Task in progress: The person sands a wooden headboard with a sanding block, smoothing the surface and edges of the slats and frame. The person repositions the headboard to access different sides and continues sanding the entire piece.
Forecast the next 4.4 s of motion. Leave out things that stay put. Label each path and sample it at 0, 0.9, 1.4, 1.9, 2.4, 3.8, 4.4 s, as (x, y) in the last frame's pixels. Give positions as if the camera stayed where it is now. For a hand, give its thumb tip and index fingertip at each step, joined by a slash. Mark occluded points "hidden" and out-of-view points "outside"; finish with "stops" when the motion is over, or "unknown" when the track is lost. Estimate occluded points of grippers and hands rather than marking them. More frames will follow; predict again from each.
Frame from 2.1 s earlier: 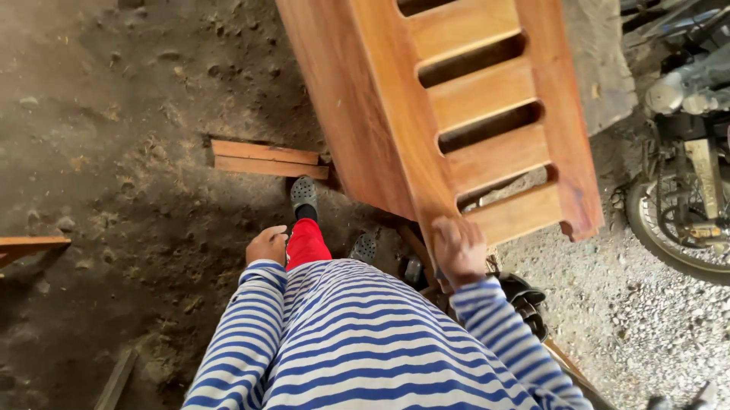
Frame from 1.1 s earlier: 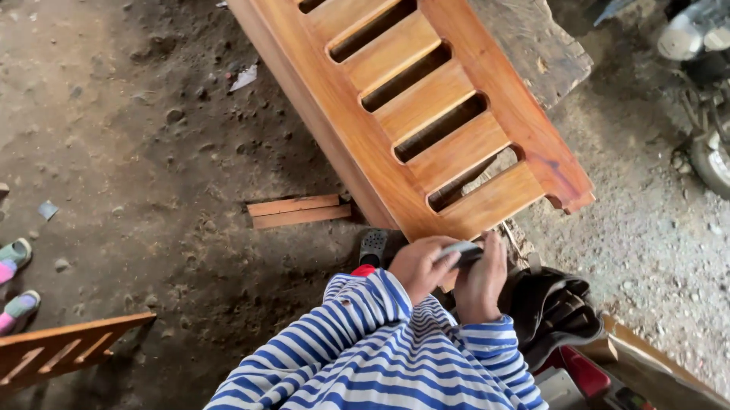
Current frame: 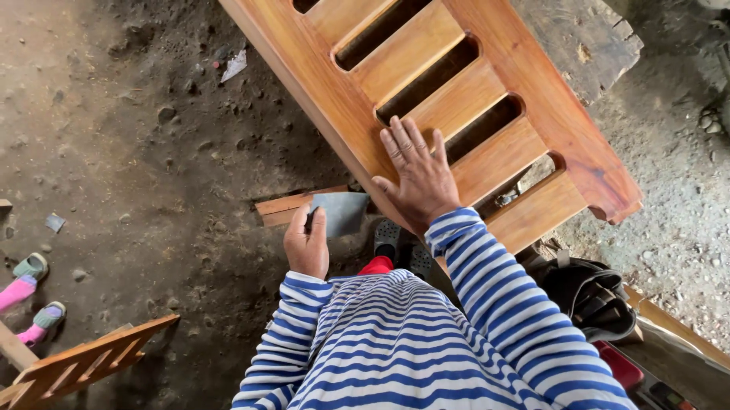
grey sanding block: (338, 213) hidden hidden (498, 262) hidden hidden (557, 214)
left hand: (319, 210)/(314, 203) (512, 229)/(526, 219) (494, 243)/(485, 229) (530, 227)/(501, 234) (608, 180)/(587, 183) (607, 177)/(598, 178) (606, 188)/(595, 190)
right hand: (373, 182)/(384, 130) (520, 268)/(516, 250) (470, 289)/(484, 260) (479, 290)/(480, 268) (487, 291)/(490, 272) (477, 287)/(483, 294) (465, 288)/(473, 286)

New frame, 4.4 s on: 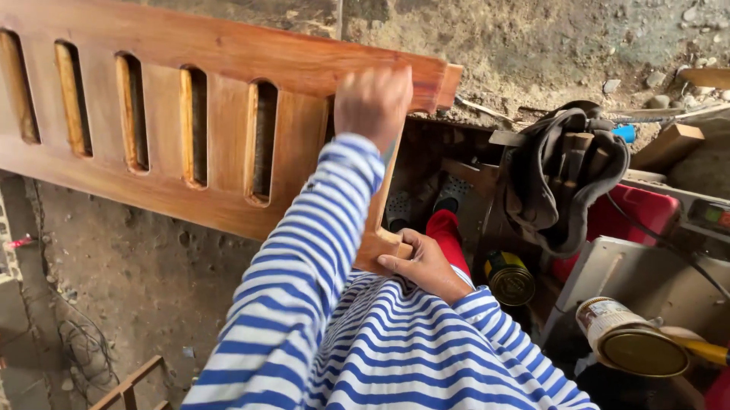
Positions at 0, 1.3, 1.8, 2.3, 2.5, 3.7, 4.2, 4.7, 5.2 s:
grey sanding block: (386, 146) (391, 170) (353, 250) (362, 167) (345, 235) hidden (391, 151) hidden hidden
left hand: (409, 83)/(400, 95) (419, 109)/(414, 109) (382, 197)/(369, 209) (378, 106)/(376, 111) (368, 171)/(361, 189) (395, 166)/(391, 174) (408, 88)/(407, 90) (416, 101)/(410, 104) (399, 178)/(397, 183)

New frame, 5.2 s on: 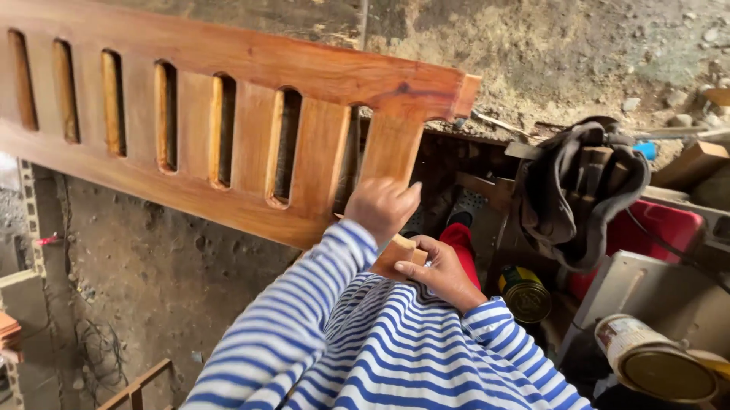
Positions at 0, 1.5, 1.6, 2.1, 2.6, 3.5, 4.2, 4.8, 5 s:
grey sanding block: hidden hidden hidden hidden (382, 188) (374, 250) hidden hidden hidden
left hand: (417, 183)/(415, 188) (434, 149)/(426, 151) (435, 112)/(425, 117) (407, 204)/(398, 209) (401, 131)/(397, 134) (401, 195)/(393, 200) (411, 194)/(400, 204) (421, 136)/(418, 149) (416, 200)/(406, 218)

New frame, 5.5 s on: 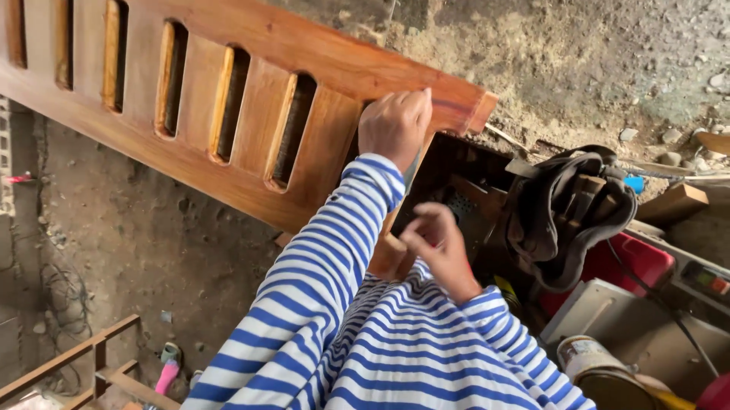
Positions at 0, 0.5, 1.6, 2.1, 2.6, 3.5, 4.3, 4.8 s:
grey sanding block: (408, 165) (357, 187) (367, 200) (364, 184) (336, 234) (398, 141) (387, 180) (367, 209)
left hand: (431, 95)/(413, 119) (327, 161)/(324, 164) (232, 111)/(225, 103) (233, 111)/(229, 109) (225, 107)/(225, 111) (225, 104)/(225, 112) (232, 107)/(230, 114) (234, 108)/(232, 115)
right hand: (402, 238)/(416, 210) (357, 186)/(379, 162) (362, 157)/(381, 179) (372, 131)/(376, 166) (340, 182)/(345, 212) (407, 87)/(407, 122) (370, 172)/(406, 164) (361, 186)/(379, 194)

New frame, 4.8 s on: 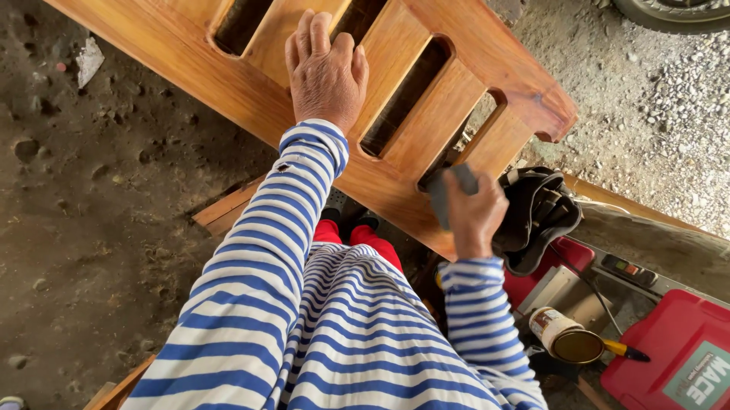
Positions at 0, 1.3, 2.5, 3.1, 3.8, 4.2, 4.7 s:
grey sanding block: (451, 191) (457, 184) (504, 118) (482, 173) (502, 106) (513, 115) (508, 120)
right hand: (453, 168)/(467, 179) (462, 162)/(476, 181) (508, 101)/(521, 114) (485, 151)/(498, 170) (499, 92)/(514, 96) (506, 99)/(524, 110) (515, 112)/(527, 114)

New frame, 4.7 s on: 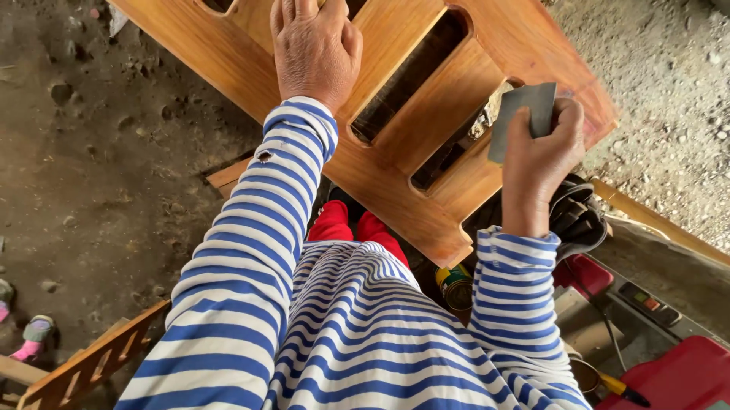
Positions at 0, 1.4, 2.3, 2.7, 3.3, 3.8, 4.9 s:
grey sanding block: (521, 118) (421, 171) (429, 150) (408, 154) (423, 154) (396, 171) (454, 120)
left hand: (342, 25)/(339, 28) (422, 164)/(410, 157) (441, 139)/(412, 136) (426, 144)/(399, 125) (439, 139)/(416, 129) (415, 159)/(390, 138) (473, 108)/(454, 86)
right hand: (531, 110)/(544, 114) (471, 203)/(487, 191) (461, 191)/(519, 175) (459, 193)/(515, 173) (454, 192)/(510, 172) stops

